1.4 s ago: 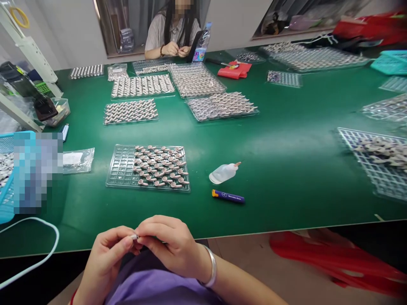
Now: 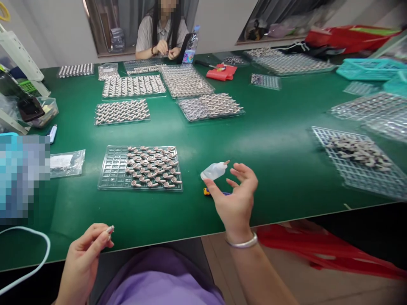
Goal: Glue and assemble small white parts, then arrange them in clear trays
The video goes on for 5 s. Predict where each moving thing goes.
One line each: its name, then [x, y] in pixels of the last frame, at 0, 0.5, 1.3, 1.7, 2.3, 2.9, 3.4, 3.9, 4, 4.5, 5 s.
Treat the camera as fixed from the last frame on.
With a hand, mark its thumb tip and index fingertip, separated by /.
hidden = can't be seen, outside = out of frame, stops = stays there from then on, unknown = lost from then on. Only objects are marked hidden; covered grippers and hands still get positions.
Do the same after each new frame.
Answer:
small white earbud shell: [111, 230] [108, 232] [107, 233] [107, 233] [108, 233] [110, 232] [109, 232] [109, 232] [109, 232] [110, 242] [128, 253]
translucent needle-tip glue bottle: [214, 171] [206, 183] [139, 239] [138, 240] [138, 240] [139, 240] [137, 240] [137, 241] [137, 241] [204, 170] [207, 169]
left hand: [112, 234]/[113, 231] [108, 235]/[108, 232] [106, 240]/[106, 236] [106, 239]/[107, 238] [107, 239]/[107, 237] [102, 245]/[108, 236] [103, 244]/[109, 238] [103, 244]/[109, 237] [103, 244]/[109, 237] [103, 252]/[108, 241] [119, 261]/[124, 256]
right hand: [206, 180]/[237, 166] [198, 188]/[203, 170] [140, 253]/[138, 232] [139, 254]/[137, 235] [139, 252]/[136, 234] [138, 252]/[137, 234] [137, 251]/[135, 234] [136, 250]/[133, 234] [136, 251]/[133, 235] [193, 178]/[204, 166] [190, 213]/[192, 204]

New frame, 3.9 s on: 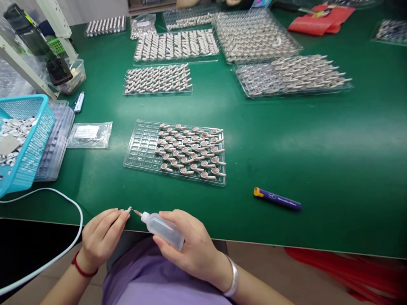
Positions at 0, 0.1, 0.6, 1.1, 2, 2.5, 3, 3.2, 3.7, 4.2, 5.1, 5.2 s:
small white earbud shell: [129, 209] [129, 209] [131, 221] [151, 238] [160, 246] [163, 247] [162, 244] [161, 242] [161, 242] [161, 239] [165, 244] [166, 246]
translucent needle-tip glue bottle: [163, 230] [163, 230] [274, 159] [278, 158] stops
left hand: [121, 219]/[129, 215] [122, 219]/[129, 215] [123, 228]/[129, 221] [140, 243]/[147, 241] [150, 251]/[157, 248] [155, 253]/[161, 253] [155, 252]/[162, 251] [155, 250]/[161, 250] [154, 252]/[163, 251] [149, 248]/[159, 245] [152, 251]/[162, 251] [153, 252]/[162, 252]
right hand: [158, 236]/[158, 219] [159, 236]/[157, 220] [249, 167]/[268, 154] [237, 212]/[240, 201] [176, 254]/[176, 258] [169, 251]/[178, 257] [169, 248]/[176, 254] [167, 246]/[174, 252] [169, 246]/[175, 254] [178, 247]/[176, 234] [169, 240]/[169, 241] [170, 244]/[168, 241]

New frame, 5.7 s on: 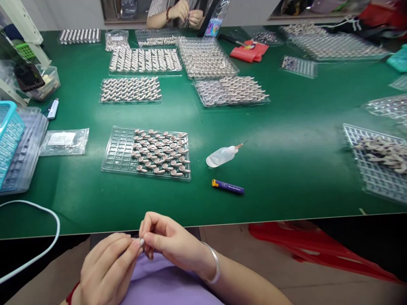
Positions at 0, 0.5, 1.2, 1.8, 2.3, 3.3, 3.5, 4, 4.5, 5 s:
small white earbud shell: [142, 241] [142, 243] [141, 243] [141, 242] [141, 242] [138, 233] [139, 230] [138, 233] [143, 234] [139, 230]
left hand: [130, 252]/[139, 246] [131, 252]/[141, 247] [130, 253]/[140, 248] [129, 251]/[139, 247] [132, 264]/[145, 251] [129, 251]/[140, 242] [127, 243]/[136, 237] [129, 243]/[137, 238] [134, 240]/[141, 234] [141, 236]/[143, 239]
right hand: [144, 238]/[147, 237] [146, 238]/[148, 240] [145, 238]/[147, 242] [150, 228]/[148, 232] [137, 230]/[134, 225] [137, 224]/[150, 240] [148, 206]/[144, 218] [142, 232]/[141, 240] [146, 211]/[140, 228] [144, 227]/[143, 227]

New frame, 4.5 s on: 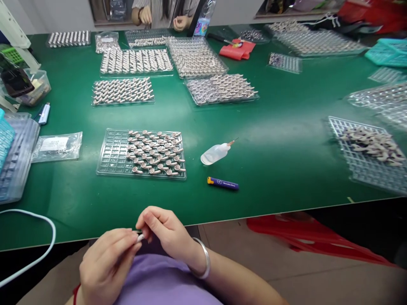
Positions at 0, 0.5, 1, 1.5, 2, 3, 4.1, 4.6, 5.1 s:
small white earbud shell: [141, 237] [137, 234] [137, 213] [128, 158] [130, 163] [127, 164] [127, 164] hidden hidden
clear tray partly filled with earbud shells: [142, 153] [142, 153] [142, 153] [142, 153] [142, 153] [142, 153] [142, 151] [138, 129] [134, 126]
left hand: [132, 244]/[138, 238] [138, 239]/[141, 242] [137, 215]/[138, 218] [130, 162]/[127, 160] [126, 161]/[127, 164] [107, 166]/[103, 153] [114, 172]/[108, 155] [122, 151]/[111, 134] [108, 142]/[104, 130]
right hand: [142, 213]/[138, 232] [140, 231]/[140, 230] [148, 203]/[148, 212] [195, 178]/[188, 182] [192, 178]/[186, 184] [179, 180]/[187, 160] [173, 172]/[181, 154] [160, 138]/[171, 126] [160, 126]/[168, 122]

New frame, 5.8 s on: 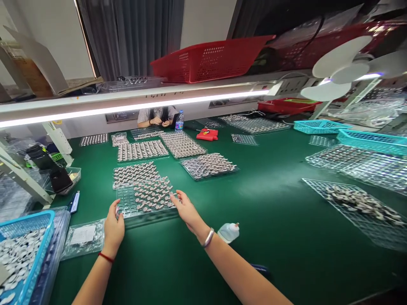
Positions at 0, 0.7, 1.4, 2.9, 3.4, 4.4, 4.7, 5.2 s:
clear tray partly filled with earbud shells: [147, 198] [150, 208] [154, 212] stops
left hand: [120, 213]/[119, 200] [125, 223]/[125, 211] [125, 221]/[123, 211] [126, 224]/[125, 212] [126, 224]/[125, 212] [143, 209]/[142, 205] [141, 201]/[139, 199] [139, 192]/[139, 192]
right hand: [172, 195]/[175, 191] [174, 207]/[179, 197] [157, 174]/[159, 172] [145, 199]/[140, 202] [144, 200]/[139, 204] [143, 200]/[139, 202] [144, 195]/[137, 191] [139, 193]/[134, 190]

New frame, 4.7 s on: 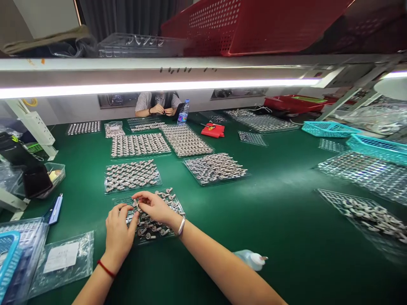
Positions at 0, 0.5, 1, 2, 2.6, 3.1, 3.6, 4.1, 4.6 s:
small white earbud shell: [135, 203] [132, 201] [131, 204] [131, 223] hidden hidden hidden hidden hidden
left hand: [136, 213]/[134, 209] [135, 204]/[134, 200] [134, 205]/[135, 203] [129, 224]/[131, 222] [131, 238]/[129, 240] [121, 249]/[123, 243] [119, 251]/[119, 249] [117, 234]/[118, 234] [116, 234]/[119, 232]
right hand: [140, 204]/[131, 199] [134, 203]/[127, 199] [135, 203]/[131, 203] [143, 189]/[143, 185] [133, 236]/[131, 238] [126, 245]/[127, 243] unknown

